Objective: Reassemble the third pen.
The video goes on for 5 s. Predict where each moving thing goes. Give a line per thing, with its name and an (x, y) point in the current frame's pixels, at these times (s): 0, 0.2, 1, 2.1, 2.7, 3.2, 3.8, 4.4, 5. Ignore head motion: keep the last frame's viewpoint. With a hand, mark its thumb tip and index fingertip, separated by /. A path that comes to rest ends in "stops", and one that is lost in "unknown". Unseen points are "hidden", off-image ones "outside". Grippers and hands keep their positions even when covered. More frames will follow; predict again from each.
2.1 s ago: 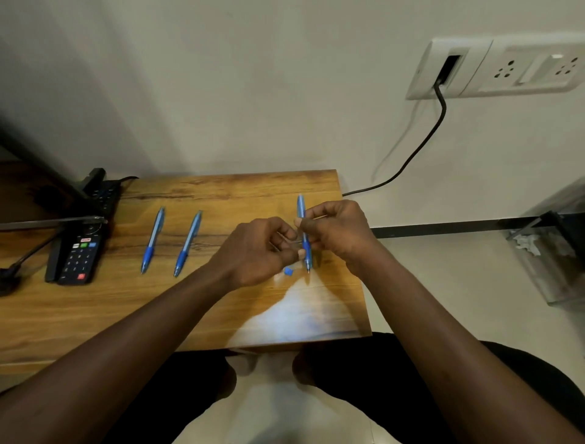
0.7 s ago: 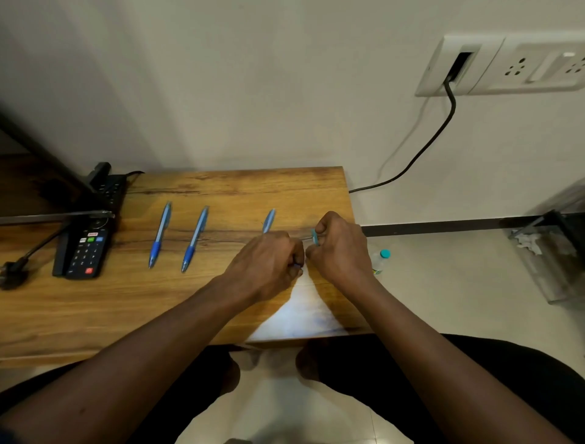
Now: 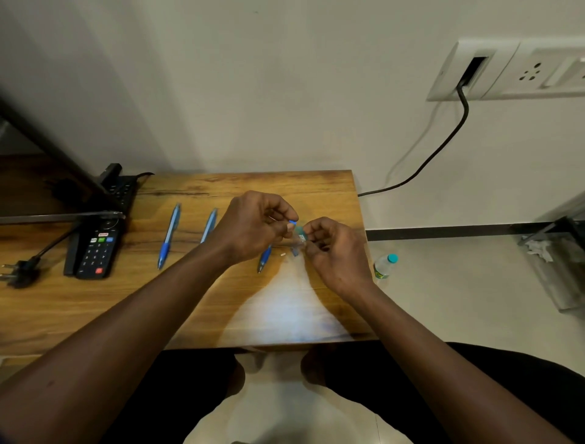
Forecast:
teal pencil lead case: (302, 233) (302, 235) (309, 240) (339, 232) (350, 223) (352, 219) (368, 225) (387, 271) (368, 282)
small blue cap: (292, 222) (294, 224) (305, 222) hidden hidden hidden hidden (293, 274) (293, 274)
left hand: (288, 225)/(294, 219) (289, 226)/(296, 219) (297, 222)/(308, 215) (301, 257)/(305, 252) (326, 272)/(309, 261) (311, 269)/(310, 267) (330, 292)/(316, 261) (305, 350)/(304, 314) (294, 347)/(291, 340)
right hand: (305, 242)/(302, 232) (305, 243)/(300, 231) (313, 245)/(309, 235) (338, 232)/(350, 221) (348, 226)/(356, 216) (351, 223)/(356, 212) (366, 233)/(371, 217) (386, 276)/(392, 259) (367, 286)/(373, 277)

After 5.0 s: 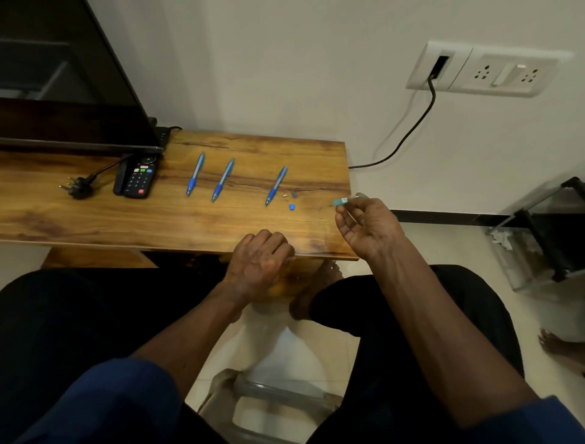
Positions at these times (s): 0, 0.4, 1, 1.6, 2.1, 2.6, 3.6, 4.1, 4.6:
teal pencil lead case: (346, 200) (342, 204) (341, 205) (347, 207) (343, 206) (339, 206) (346, 202) (342, 203) (331, 202)
left hand: (288, 257)/(287, 251) (290, 253)/(288, 247) (291, 253)/(288, 247) (285, 248)/(285, 247) (293, 253)/(291, 249) (294, 248)/(291, 240) (287, 254)/(286, 248) (286, 253)/(280, 238) (285, 243)/(284, 234)
right hand: (345, 203)/(350, 197) (340, 204)/(337, 204) (341, 206)/(341, 203) (348, 208)/(350, 204) (344, 206)/(344, 203) (340, 206)/(340, 202) (347, 203)/(348, 198) (342, 204)/(345, 200) (333, 203)/(335, 201)

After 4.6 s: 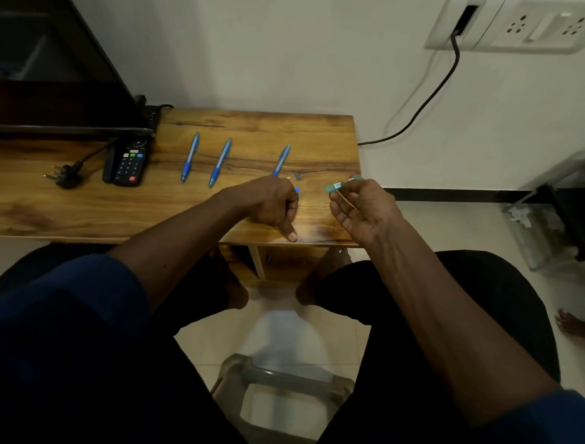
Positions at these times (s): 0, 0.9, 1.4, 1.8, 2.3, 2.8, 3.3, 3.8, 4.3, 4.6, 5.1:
teal pencil lead case: (340, 185) (366, 173) (368, 166) (375, 163) (376, 160) (378, 160) (379, 163) (379, 170) (376, 188) (364, 187) (372, 168)
left hand: (290, 230)/(289, 221) (322, 182)/(317, 177) (332, 184)/(319, 180) (327, 178)/(320, 181) (324, 184)/(323, 183) (336, 191)/(325, 184) (329, 173)/(326, 179) (331, 200)/(337, 190) (330, 246)/(329, 204) (320, 248)/(322, 214) (307, 244)/(310, 235)
right hand: (341, 187)/(344, 184) (368, 173)/(363, 172) (371, 167)/(365, 166) (378, 164)/(373, 162) (379, 161)/(374, 160) (381, 161)/(376, 160) (380, 165)/(377, 163) (380, 174)/(381, 169) (378, 190)/(373, 187) (366, 187)/(360, 185) (374, 169)/(367, 167)

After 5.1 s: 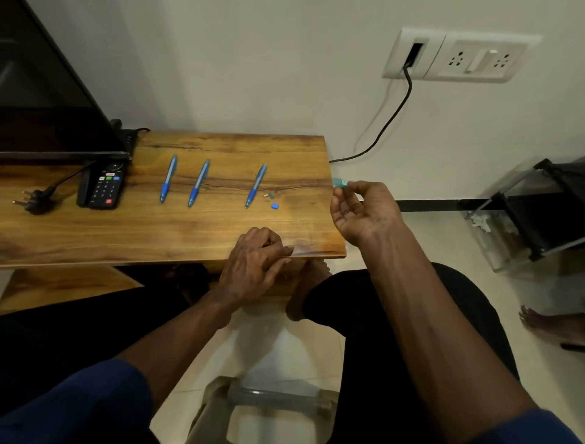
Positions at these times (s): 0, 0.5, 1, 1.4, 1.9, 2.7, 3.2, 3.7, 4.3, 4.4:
teal pencil lead case: (342, 184) (342, 176) (331, 159) (334, 157) (265, 169) (282, 142) (287, 130) (288, 135) (280, 136) (278, 136)
left hand: (286, 257)/(289, 248) (284, 256)/(282, 255) (284, 254)/(280, 252) (272, 240)/(270, 240) (239, 157)/(246, 167) (276, 123)/(273, 139) (276, 122)/(276, 125) (270, 129)/(276, 128) (270, 130)/(268, 131) (270, 126)/(267, 132)
right hand: (344, 185)/(337, 183) (343, 179)/(338, 177) (332, 163)/(331, 159) (334, 161)/(335, 158) (270, 170)/(271, 166) (279, 143)/(280, 144) (286, 136)/(287, 134) (288, 138)/(292, 141) (279, 137)/(288, 137) (276, 137)/(284, 137)

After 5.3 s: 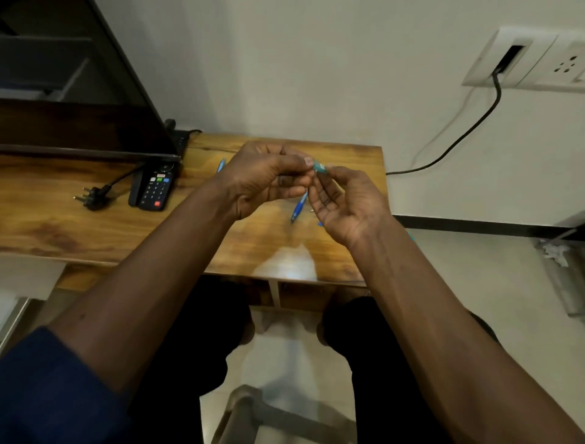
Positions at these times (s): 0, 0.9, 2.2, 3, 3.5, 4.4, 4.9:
teal pencil lead case: (320, 168) (360, 161) (382, 175) (383, 178) (371, 172) (354, 167) (356, 169)
left hand: (311, 166)/(311, 167) (312, 213)/(316, 204) (326, 225)/(323, 219) (320, 295)/(318, 271) (320, 279)/(314, 278) (338, 166)/(336, 168) (341, 170)/(340, 171)
right hand: (321, 171)/(320, 169) (362, 164)/(360, 155) (380, 174)/(373, 171) (382, 179)/(374, 174) (370, 174)/(364, 170) (357, 165)/(357, 158) (361, 164)/(366, 155)

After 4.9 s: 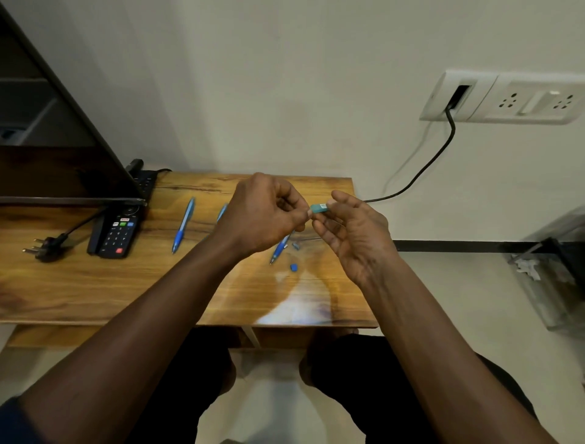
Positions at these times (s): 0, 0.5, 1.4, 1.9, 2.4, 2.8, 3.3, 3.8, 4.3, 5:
teal pencil lead case: (322, 209) (324, 208) (335, 205) (337, 208) (338, 209) (337, 208) (342, 207) (348, 208) (340, 208) (331, 233)
small blue cap: (293, 267) (293, 267) (293, 267) (303, 234) (315, 195) (326, 206) (325, 210) (330, 208) (324, 213) (324, 225)
left hand: (306, 211)/(305, 212) (309, 217)/(305, 218) (302, 240)/(293, 241) (299, 267)/(300, 259) (311, 196)/(315, 194) (323, 206)/(322, 204) (323, 213)/(319, 212) (324, 206)/(325, 207) (319, 215)/(318, 206) (320, 218)/(323, 220)
right hand: (326, 204)/(331, 194) (324, 204)/(329, 195) (332, 205)/(326, 206) (336, 205)/(330, 203) (340, 209)/(342, 203) (339, 210)/(343, 201) (339, 206)/(345, 194) (342, 207)/(354, 197) (337, 207)/(344, 193) (328, 232)/(332, 223)

